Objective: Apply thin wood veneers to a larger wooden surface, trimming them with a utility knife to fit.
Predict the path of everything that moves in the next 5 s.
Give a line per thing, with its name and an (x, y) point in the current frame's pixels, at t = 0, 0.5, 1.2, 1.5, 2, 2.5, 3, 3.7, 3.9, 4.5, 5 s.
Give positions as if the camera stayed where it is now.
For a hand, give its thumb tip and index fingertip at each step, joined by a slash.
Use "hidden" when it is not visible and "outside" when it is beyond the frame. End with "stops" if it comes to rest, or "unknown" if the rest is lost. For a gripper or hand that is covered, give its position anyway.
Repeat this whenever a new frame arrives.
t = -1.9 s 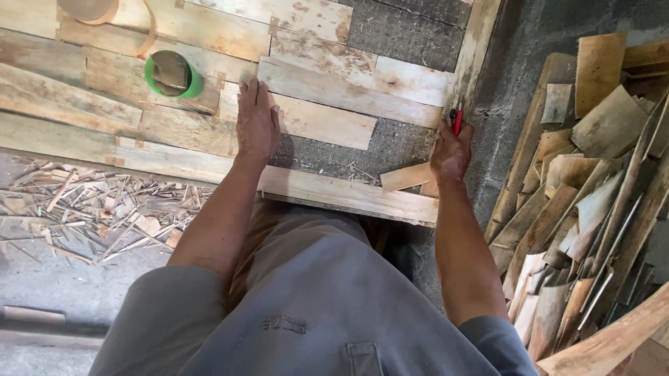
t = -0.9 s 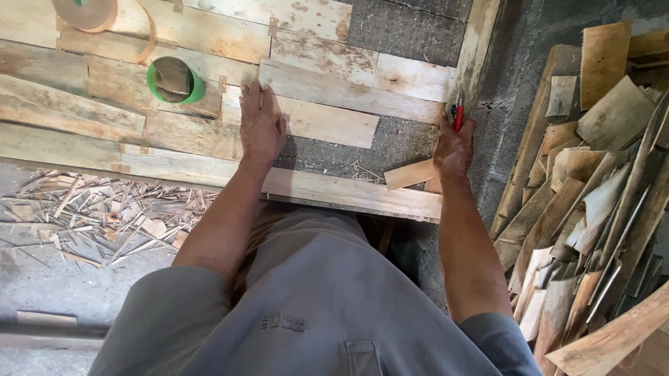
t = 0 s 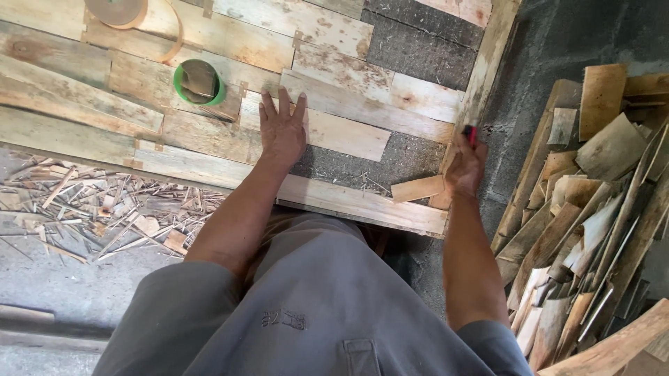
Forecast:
red utility knife: (471, 135) (348, 96) (293, 87) (294, 87) (294, 85) (297, 84) (302, 77) outside outside (363, 54) (360, 54)
long pale veneer strip: (367, 107) (367, 107) (367, 107) (367, 107) (367, 107) (367, 107) (373, 114) (388, 66) (365, 92) (341, 116) (339, 119)
left hand: (299, 127)/(302, 94) (300, 127)/(298, 96) (298, 125)/(293, 99) (296, 128)/(291, 98) (296, 127)/(293, 97) (294, 130)/(291, 97) (297, 104)/(268, 92) (352, 22)/(355, 22) (351, 25)/(349, 22) (335, 68)/(335, 49) (329, 172)/(336, 123)
right hand: (460, 139)/(471, 141) (364, 101)/(351, 90) (297, 92)/(300, 89) (296, 89)/(300, 88) (308, 87)/(299, 83) (312, 85)/(306, 83) (324, 85)/(312, 75) outside (396, 6)/outside (368, 74)/(370, 41) (359, 88)/(368, 46)

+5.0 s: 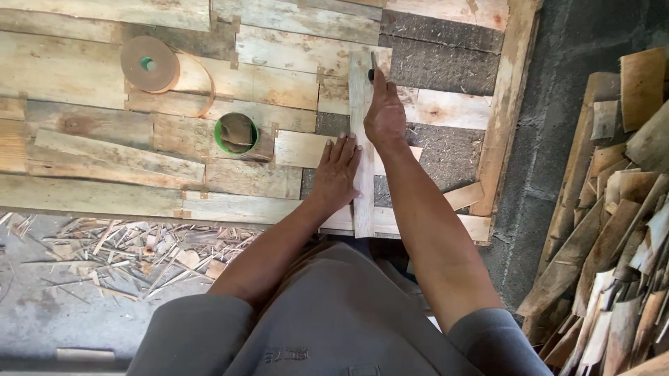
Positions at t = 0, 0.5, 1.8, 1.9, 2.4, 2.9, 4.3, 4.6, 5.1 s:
red utility knife: (374, 76) (373, 83) (368, 107) (368, 109) (366, 119) (366, 132) (367, 161) (367, 169) (370, 177)
long pale veneer strip: (362, 144) (361, 145) (358, 141) (358, 142) (356, 136) (356, 134) (357, 133) (358, 129) (359, 127)
left hand: (358, 194)/(358, 147) (355, 197)/(357, 147) (350, 191)/(354, 144) (349, 190)/(354, 143) (346, 188)/(353, 140) (345, 184)/(354, 138) (347, 184)/(351, 137) (348, 182)/(352, 137) (349, 163)/(366, 142)
right hand: (377, 108)/(381, 67) (377, 116)/(379, 78) (365, 140)/(374, 100) (365, 140)/(374, 103) (371, 149)/(372, 115) (377, 170)/(373, 131) (372, 189)/(372, 157) (375, 199)/(373, 165) (381, 206)/(375, 176)

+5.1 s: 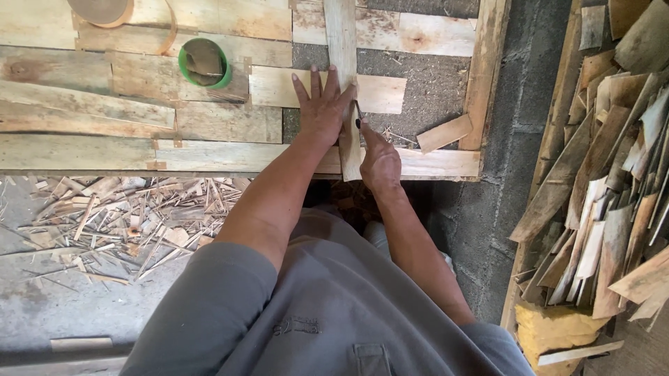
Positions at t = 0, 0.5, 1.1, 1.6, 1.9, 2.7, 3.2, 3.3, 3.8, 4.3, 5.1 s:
red utility knife: (360, 123) (362, 131) (366, 156) (381, 164) (369, 158) (411, 130) (425, 116) (436, 116) (405, 148) (418, 126) (432, 98)
long pale veneer strip: (344, 69) (346, 68) (346, 68) (348, 68) (350, 69) (376, 85) (383, 122) (373, 116) (332, 82) (364, 79) (395, 88)
thin veneer sliver: hidden hidden hidden hidden hidden hidden (417, 109) (425, 111) (392, 142) (385, 140) (389, 133)
left hand: (337, 111)/(352, 86) (335, 116)/(355, 87) (335, 108)/(357, 84) (343, 128)/(341, 84) (341, 142)/(337, 134) (353, 118)/(358, 115) (362, 141)/(370, 136) (355, 139)/(360, 133) (324, 100)/(327, 87) (337, 105)/(346, 92) (344, 94)/(359, 74)
right hand: (373, 153)/(364, 121) (378, 161)/(367, 129) (376, 182)/(370, 152) (368, 178)/(383, 165) (353, 175)/(376, 157) (394, 131)/(394, 130) (415, 110)/(407, 109) (426, 105)/(418, 108) (395, 139)/(394, 142) (400, 123)/(402, 117) (417, 92)/(418, 95)

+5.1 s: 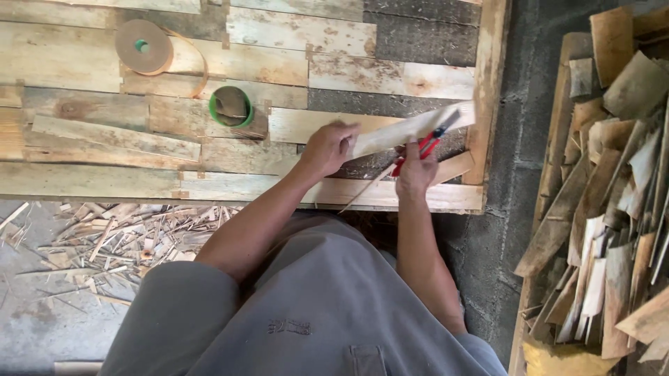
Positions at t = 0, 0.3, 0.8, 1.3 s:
red utility knife: (426, 142) (457, 130) (451, 125) (448, 126)
long pale veneer strip: (392, 135) (406, 110) (404, 108) (397, 104)
left hand: (345, 138)/(359, 121) (285, 125)/(289, 111) (296, 130)/(300, 107) (298, 127)/(303, 106)
right hand: (413, 136)/(413, 139) (443, 118)/(444, 119) (440, 113)/(439, 117) (438, 114)/(440, 117)

